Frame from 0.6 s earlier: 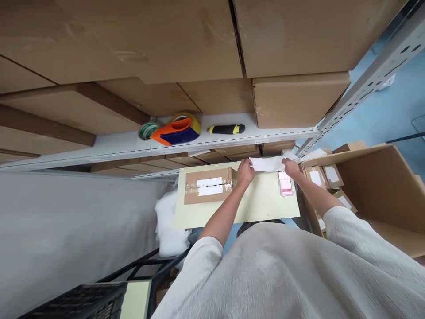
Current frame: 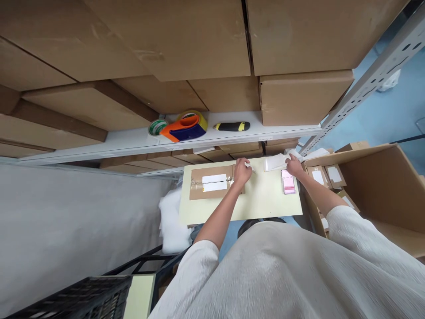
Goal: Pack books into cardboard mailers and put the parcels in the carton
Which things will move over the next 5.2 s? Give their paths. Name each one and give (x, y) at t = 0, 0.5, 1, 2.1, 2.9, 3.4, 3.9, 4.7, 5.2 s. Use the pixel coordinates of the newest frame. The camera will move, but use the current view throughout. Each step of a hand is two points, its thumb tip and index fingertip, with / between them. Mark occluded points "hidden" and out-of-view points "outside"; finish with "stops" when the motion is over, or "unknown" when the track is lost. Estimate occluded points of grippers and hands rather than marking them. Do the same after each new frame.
small taped cardboard parcel: (214, 183) (214, 183) (214, 183) (214, 183) (214, 183) (214, 183) (215, 186) (229, 190) (304, 213)
white shipping label: (248, 165) (236, 170) (219, 180) (219, 182) (220, 182) (219, 182) (220, 183) (233, 188) (305, 210)
left hand: (247, 169)/(249, 164) (230, 174)/(229, 160) (199, 182)/(199, 176) (201, 189)/(201, 183) (202, 189)/(203, 184) (209, 195)/(213, 181) (202, 194)/(198, 182) (220, 204)/(211, 187) (288, 225)/(286, 205)
right hand: (288, 166)/(284, 163) (248, 181)/(250, 169) (224, 182)/(228, 181) (226, 184)/(226, 174) (226, 184)/(226, 175) (215, 197)/(220, 179) (226, 192)/(234, 177) (237, 210)/(251, 187) (308, 240)/(332, 224)

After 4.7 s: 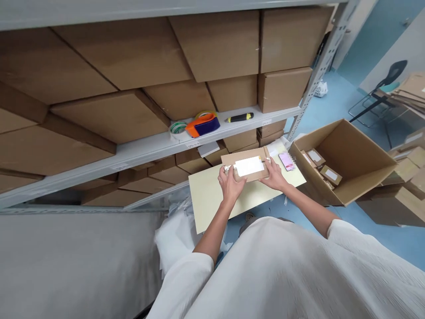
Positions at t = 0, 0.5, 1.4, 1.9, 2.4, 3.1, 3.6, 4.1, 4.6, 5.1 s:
small taped cardboard parcel: (247, 166) (303, 161) (342, 158) (339, 157) (316, 154) stops
white shipping label: (249, 166) (310, 161) (346, 156) (341, 155) (316, 153) stops
left hand: (244, 178)/(233, 166) (300, 172)/(295, 158) (331, 156)/(336, 150) (332, 153)/(334, 149) (313, 151)/(313, 147) (312, 158)/(312, 156) (320, 158)/(321, 155) (325, 167)/(327, 163) (307, 176)/(308, 169) (259, 196)/(258, 187)
right hand: (258, 180)/(264, 158) (317, 177)/(327, 159) (354, 165)/(364, 163) (348, 161)/(355, 163) (319, 160)/(322, 159) (316, 163)/(315, 161) (329, 165)/(327, 165) (336, 171)/(332, 170) (319, 172)/(314, 171) (269, 184)/(265, 183)

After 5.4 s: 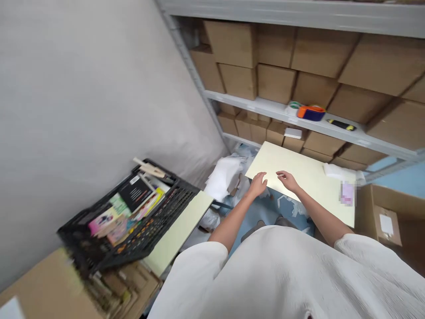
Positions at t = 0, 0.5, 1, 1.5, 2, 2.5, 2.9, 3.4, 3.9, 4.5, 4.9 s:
small pink and yellow book: (103, 221) (103, 221) (103, 221) (103, 221) (103, 224) (94, 228) (82, 216) (145, 173) (240, 164) (268, 163) (269, 164)
left hand: (265, 180)/(268, 173) (223, 188)/(222, 181) (167, 215)/(165, 206) (94, 246)/(99, 233) (108, 232)/(109, 223) (102, 235)/(108, 231) (61, 232)/(72, 222) (146, 186)/(154, 178) (237, 174)/(243, 169) (261, 165)/(266, 161) (264, 167)/(269, 165)
right hand: (278, 175)/(275, 174) (232, 177)/(229, 177) (175, 203)/(172, 203) (118, 226)/(113, 228) (114, 227)/(110, 231) (114, 223)/(108, 224) (93, 223)/(91, 216) (134, 181)/(145, 184) (242, 163)/(243, 165) (272, 162)/(274, 161) (272, 166)/(274, 164)

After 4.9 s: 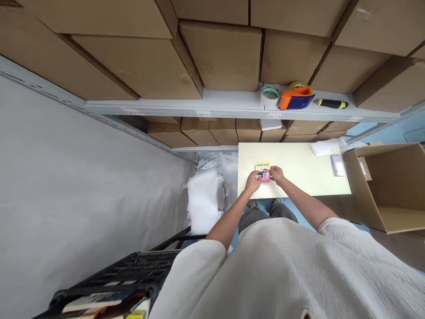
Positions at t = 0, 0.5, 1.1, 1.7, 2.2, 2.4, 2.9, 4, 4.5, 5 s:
small pink and yellow book: (263, 172) (260, 168) (260, 172) (261, 171) (257, 171) (258, 171) (249, 158) (246, 154) (244, 151) (244, 151)
left hand: (259, 177)/(261, 172) (260, 176)/(260, 171) (257, 179)/(258, 173) (260, 171)/(258, 168) (255, 188)/(259, 180) (254, 192)/(259, 182) (250, 177)/(250, 166) (251, 171)/(252, 160) (280, 160)/(280, 150) (296, 166)/(294, 156)
right hand: (267, 172)/(268, 169) (263, 167)/(263, 167) (268, 174)/(266, 171) (265, 166)/(262, 170) (266, 185)/(261, 179) (267, 190)/(261, 180) (254, 175)/(254, 165) (274, 162)/(275, 155) (328, 123)/(325, 115) (330, 107)/(327, 104)

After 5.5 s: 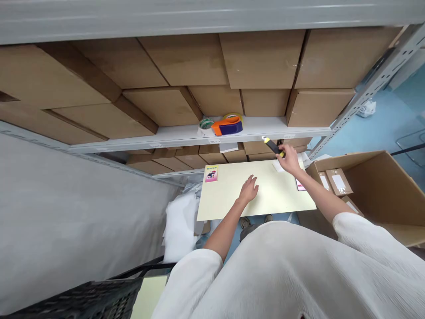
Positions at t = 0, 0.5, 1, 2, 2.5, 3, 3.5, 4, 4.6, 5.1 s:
black and yellow utility knife: (274, 148) (290, 186) (290, 185) (292, 190) stops
orange and blue tape dispenser: (228, 126) (228, 126) (228, 126) (227, 127) (253, 146) (280, 195) stops
left hand: (256, 185)/(257, 178) (260, 192)/(262, 186) (255, 193)/(256, 187) (228, 190)/(232, 183) (240, 191)/(244, 186) (249, 200)/(253, 195) (251, 206)/(254, 200) (234, 211)/(236, 203) (186, 245)/(185, 234) (177, 246)/(175, 239)
right hand: (278, 154)/(277, 148) (291, 191)/(291, 188) (288, 187)/(287, 183) (235, 131)/(233, 125) (254, 157)/(257, 152) (277, 201)/(280, 199) (278, 200)/(281, 198) (254, 189)/(256, 188) (192, 214)/(194, 212) (184, 208)/(184, 208)

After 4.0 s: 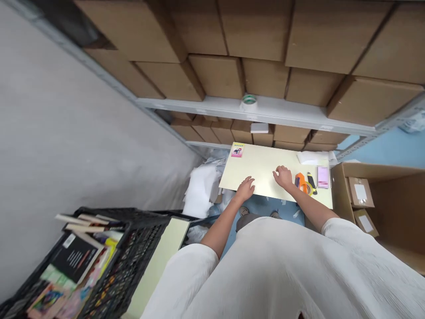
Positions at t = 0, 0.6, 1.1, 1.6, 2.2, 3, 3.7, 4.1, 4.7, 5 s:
thin white foam sheet: hidden (219, 179) (219, 179) (219, 179) (212, 181) (189, 173) (242, 162) (253, 172) stops
left hand: (253, 186)/(255, 180) (207, 202)/(207, 193) (198, 202)/(197, 196) (207, 187)/(205, 184) (211, 187)/(210, 184) (191, 178)/(184, 173) (240, 174)/(240, 165) (248, 185)/(249, 177) (244, 187)/(244, 179) (242, 187)/(244, 178)
right hand: (275, 172)/(276, 172) (217, 178)/(218, 177) (208, 173)/(208, 173) (213, 173)/(213, 172) (212, 176)/(211, 173) (190, 167)/(192, 167) unknown

